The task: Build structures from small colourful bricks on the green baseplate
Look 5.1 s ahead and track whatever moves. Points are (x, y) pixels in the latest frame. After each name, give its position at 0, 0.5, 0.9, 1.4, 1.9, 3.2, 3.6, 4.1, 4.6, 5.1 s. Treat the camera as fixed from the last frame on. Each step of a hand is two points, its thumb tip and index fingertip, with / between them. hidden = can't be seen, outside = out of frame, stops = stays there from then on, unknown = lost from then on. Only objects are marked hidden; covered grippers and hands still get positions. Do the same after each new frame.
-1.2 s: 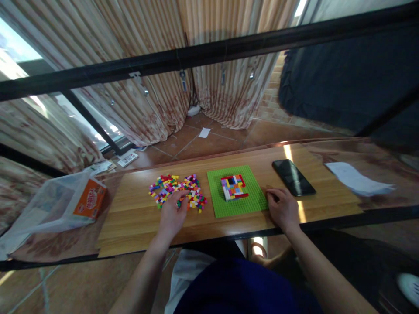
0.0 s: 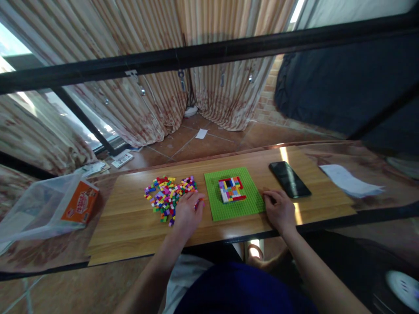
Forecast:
long yellow brick: hidden hidden hidden hidden hidden hidden hidden hidden (197, 191) (231, 185)
left hand: (201, 200)/(206, 199) (240, 189)/(242, 190) (239, 187)/(240, 191) (239, 192)/(242, 192) (223, 190)/(228, 183) (176, 213)/(179, 208) (172, 201)/(174, 195) (170, 196)/(173, 193) (193, 193)/(196, 192) (231, 189)/(233, 189)

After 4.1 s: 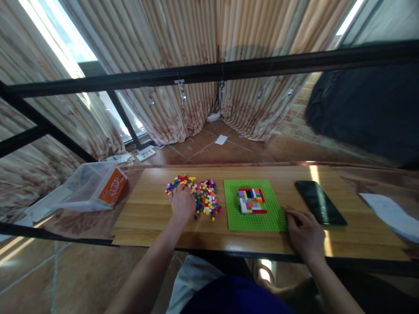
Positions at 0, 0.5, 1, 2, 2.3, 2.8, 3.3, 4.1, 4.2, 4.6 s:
long yellow brick: hidden (217, 195) (252, 195) (250, 196) (246, 194) (254, 196) stops
left hand: (189, 195)/(192, 193) (213, 197)/(216, 195) (252, 199)/(254, 200) (250, 198)/(251, 200) (250, 199)/(249, 190) (251, 193)/(251, 189) (252, 194)/(252, 190) (191, 206)/(194, 204) (193, 208)/(196, 205) (187, 196)/(191, 193)

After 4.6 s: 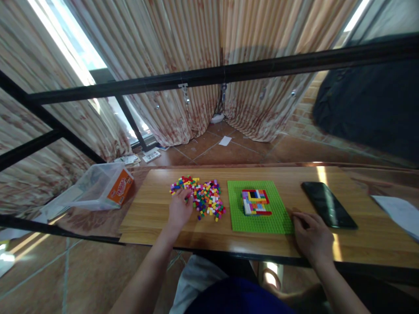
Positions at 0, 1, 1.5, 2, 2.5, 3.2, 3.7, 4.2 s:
white brick: hidden hidden hidden hidden (210, 193) (211, 193) (211, 187) (236, 199)
left hand: (191, 196)/(195, 193) (212, 200)/(216, 193) (215, 199)/(216, 195) (213, 199)/(214, 197) (211, 194)/(213, 193) (212, 194)/(216, 193) (210, 190)/(214, 189) (233, 199)/(236, 201)

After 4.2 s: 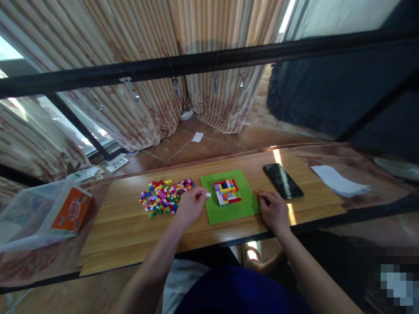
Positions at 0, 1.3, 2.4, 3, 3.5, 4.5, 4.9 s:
white brick: (208, 194) (221, 189) hidden hidden hidden hidden hidden
left hand: (205, 196)/(209, 197) (226, 194)/(225, 195) (226, 191)/(227, 191) (194, 204)/(199, 202) (185, 212)/(190, 208) (194, 197)/(198, 195) (186, 195)/(188, 195)

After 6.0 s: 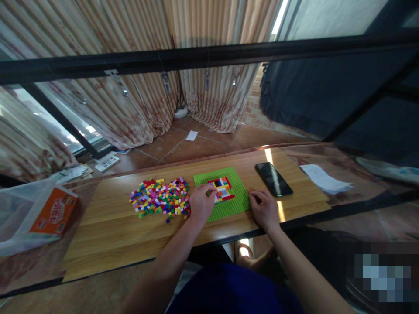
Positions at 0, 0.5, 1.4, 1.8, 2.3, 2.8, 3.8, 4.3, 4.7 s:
left hand: (215, 192)/(217, 193) (217, 194)/(217, 197) (169, 215)/(172, 206) (169, 220)/(171, 213) (163, 217)/(165, 210) (158, 185)/(160, 179) (162, 191)/(164, 190) (165, 192)/(169, 191) (188, 193)/(190, 192)
right hand: (251, 195)/(248, 196) (251, 195)/(248, 196) (246, 199)/(244, 198) (244, 204)/(243, 202) (231, 204)/(232, 203) stops

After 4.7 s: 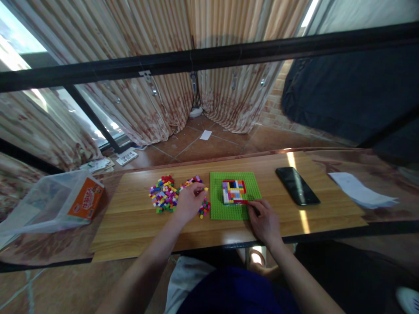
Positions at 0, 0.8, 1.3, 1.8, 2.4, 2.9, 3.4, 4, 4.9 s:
small yellow brick: (206, 189) (226, 185) (225, 187) (224, 187) hidden hidden hidden hidden hidden
left hand: (205, 192)/(207, 191) (226, 188)/(226, 190) (227, 188)/(225, 190) (223, 188)/(224, 191) (187, 217)/(190, 215) (190, 213)/(193, 210) (187, 211)/(192, 208) (215, 194)/(220, 192) (225, 186)/(224, 188)

